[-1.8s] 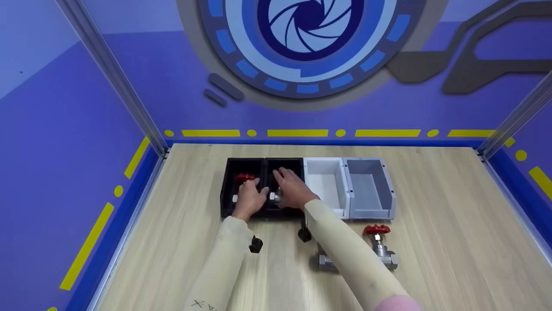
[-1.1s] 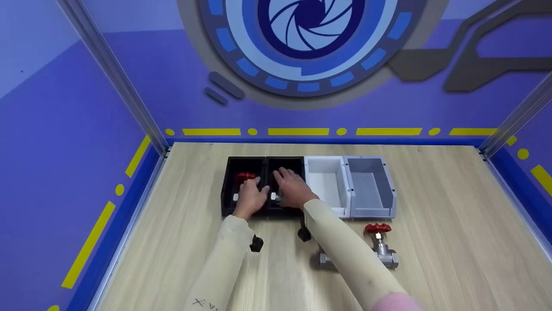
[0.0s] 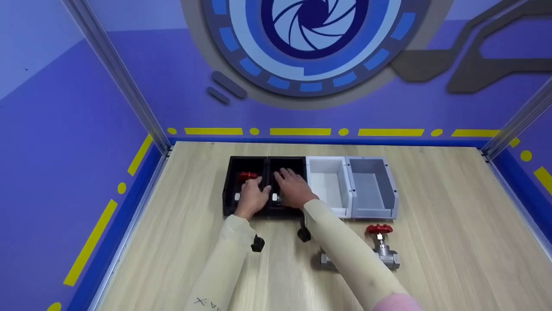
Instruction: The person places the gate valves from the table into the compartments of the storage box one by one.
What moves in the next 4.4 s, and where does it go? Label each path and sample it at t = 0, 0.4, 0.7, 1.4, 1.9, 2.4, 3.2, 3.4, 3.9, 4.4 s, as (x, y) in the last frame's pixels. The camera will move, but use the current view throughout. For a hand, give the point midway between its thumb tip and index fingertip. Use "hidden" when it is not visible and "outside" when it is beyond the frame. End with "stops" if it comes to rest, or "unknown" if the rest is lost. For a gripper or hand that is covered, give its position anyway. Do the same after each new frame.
right hand: (281, 188) (281, 188) (282, 188) (284, 185) (279, 185) (278, 187) (283, 188) (286, 189) (294, 188) (303, 190)

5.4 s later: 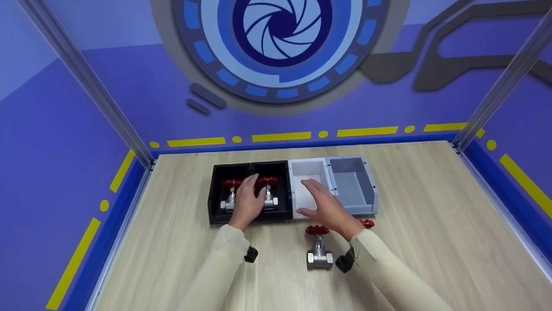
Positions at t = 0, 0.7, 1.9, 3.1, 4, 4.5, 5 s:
left hand: (265, 183) (277, 187) (289, 190) unknown

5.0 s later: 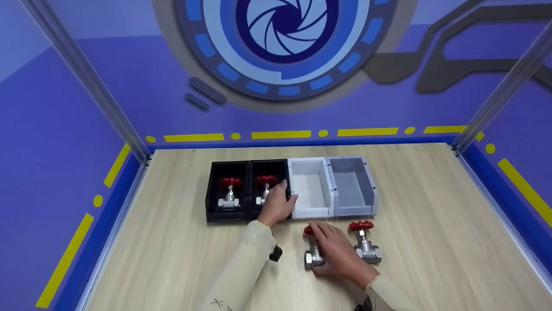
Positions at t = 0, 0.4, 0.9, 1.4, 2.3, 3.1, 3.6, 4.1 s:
silver gate valve with red handwheel: (317, 247) (317, 246) (316, 243) (316, 236) (314, 219) (314, 211) (312, 206) (311, 200)
right hand: (314, 247) (314, 246) (313, 242) (315, 235) (313, 220) (314, 212) (312, 207) (310, 203)

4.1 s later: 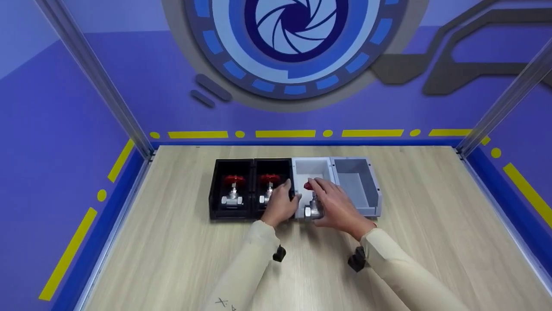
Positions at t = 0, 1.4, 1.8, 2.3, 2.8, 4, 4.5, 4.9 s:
silver gate valve with red handwheel: (315, 200) (314, 191) (314, 191) (313, 189) (312, 187) (310, 188) stops
right hand: (314, 203) (313, 194) (313, 194) (312, 192) (313, 190) (309, 191) stops

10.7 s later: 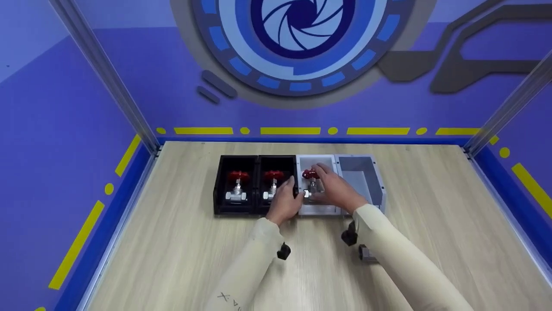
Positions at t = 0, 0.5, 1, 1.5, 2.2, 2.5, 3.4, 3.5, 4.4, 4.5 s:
left hand: (300, 187) (303, 184) (305, 181) (314, 182) (327, 187) (330, 189) (341, 193) (342, 194) (345, 190) (344, 190)
right hand: (315, 183) (322, 184) (331, 186) (339, 188) (354, 193) (359, 197) (364, 214) (363, 217) (366, 242) (365, 242)

